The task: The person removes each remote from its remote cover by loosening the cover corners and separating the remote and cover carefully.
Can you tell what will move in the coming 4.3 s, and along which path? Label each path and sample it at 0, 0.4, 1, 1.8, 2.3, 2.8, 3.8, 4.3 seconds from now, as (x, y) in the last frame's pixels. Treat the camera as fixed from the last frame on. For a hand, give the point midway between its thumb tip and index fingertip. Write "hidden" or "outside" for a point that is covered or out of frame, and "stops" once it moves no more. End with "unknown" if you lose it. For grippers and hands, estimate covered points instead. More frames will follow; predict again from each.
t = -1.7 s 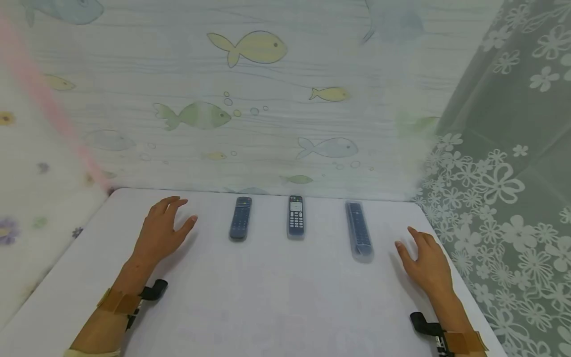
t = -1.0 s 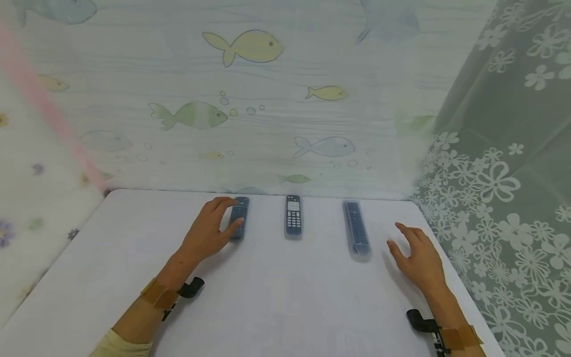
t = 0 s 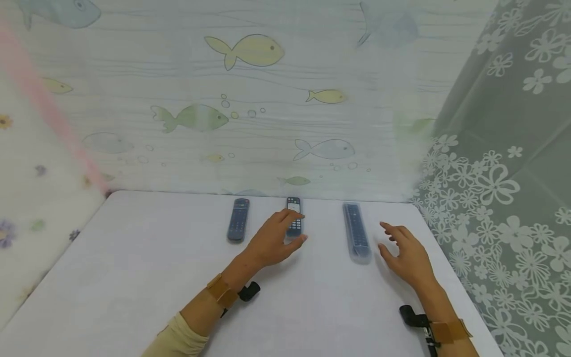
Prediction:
long black remote control: (357, 231) (357, 231) (357, 231) (355, 232) (352, 233) (353, 239) (325, 298) (308, 321)
translucent silicone remote cover: (357, 234) (357, 234) (357, 234) (355, 235) (352, 235) (353, 239) (325, 301) (307, 321)
left hand: (303, 228) (329, 236) (352, 251) (348, 250) (346, 244) (346, 240) (320, 267) (301, 282)
right hand: (378, 235) (371, 233) (366, 240) (361, 242) (357, 243) (355, 241) (335, 277) (314, 291)

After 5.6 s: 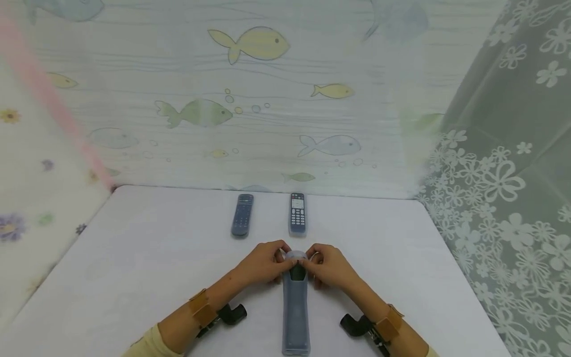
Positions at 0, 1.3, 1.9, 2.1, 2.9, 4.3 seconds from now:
long black remote control: (296, 304) (315, 316) (315, 299) (317, 299) (320, 306) (316, 302)
translucent silicone remote cover: (296, 304) (314, 316) (315, 302) (316, 302) (320, 310) (315, 307)
left hand: (291, 258) (308, 265) (312, 263) (312, 264) (316, 272) (301, 254)
right hand: (299, 261) (317, 268) (322, 265) (322, 267) (329, 276) (326, 263)

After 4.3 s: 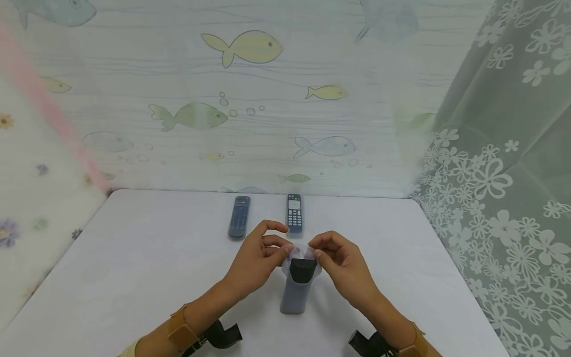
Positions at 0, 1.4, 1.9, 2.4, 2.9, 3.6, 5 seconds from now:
left hand: (287, 238) (284, 266) (285, 259) (284, 253) (287, 256) (284, 259) (280, 280)
right hand: (310, 248) (308, 265) (309, 255) (309, 251) (307, 256) (302, 262) (296, 282)

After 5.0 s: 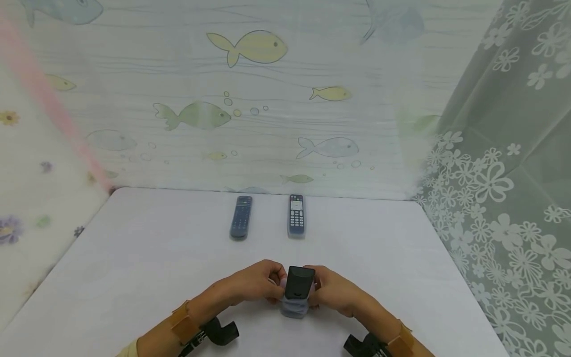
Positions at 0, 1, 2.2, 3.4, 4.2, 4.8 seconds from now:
long black remote control: (297, 289) (298, 299) (302, 289) (311, 270) (306, 262) (307, 263)
translucent silicone remote cover: (294, 304) (295, 313) (289, 296) (283, 269) (281, 256) (278, 253)
left hand: (281, 291) (285, 295) (289, 290) (287, 269) (283, 272) (271, 255)
right hand: (298, 293) (300, 305) (302, 288) (311, 269) (310, 265) (309, 265)

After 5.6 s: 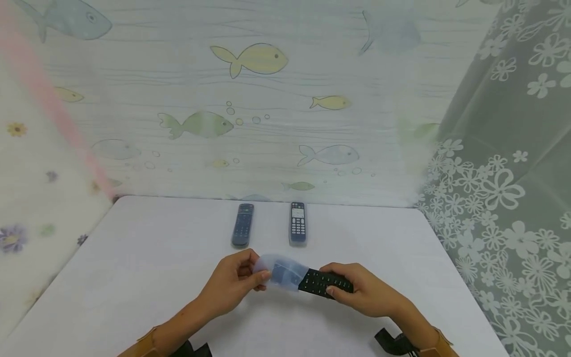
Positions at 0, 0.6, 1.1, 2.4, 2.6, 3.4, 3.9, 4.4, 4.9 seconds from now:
long black remote control: (315, 282) (321, 282) (339, 262) (384, 247) (386, 250) (389, 253) stops
translucent silicone remote cover: (280, 272) (275, 270) (231, 237) (187, 243) (181, 246) (186, 246) (182, 248) stops
left hand: (265, 273) (258, 269) (223, 244) (184, 225) (182, 225) (185, 230) (184, 227) (183, 224) (189, 219)
right hand: (318, 283) (326, 283) (343, 267) (381, 251) (386, 251) (392, 252) (393, 254) (395, 254) (397, 248)

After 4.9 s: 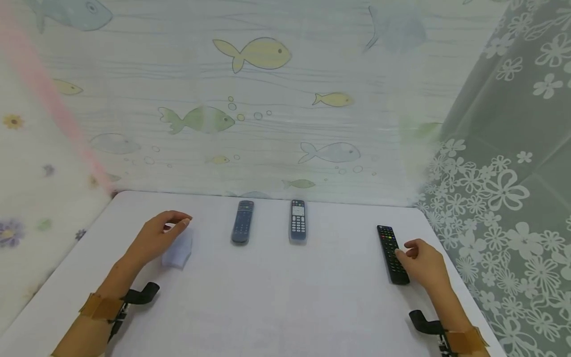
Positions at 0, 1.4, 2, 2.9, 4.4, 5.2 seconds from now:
small dark remote in a bluish cover: (243, 222) (243, 222) (243, 222) (245, 230) (295, 279) (306, 294)
left hand: (187, 219) (236, 232) (236, 233) (239, 242) (287, 279) (290, 286)
right hand: (399, 248) (276, 234) (248, 232) (247, 241) (292, 281) (309, 284)

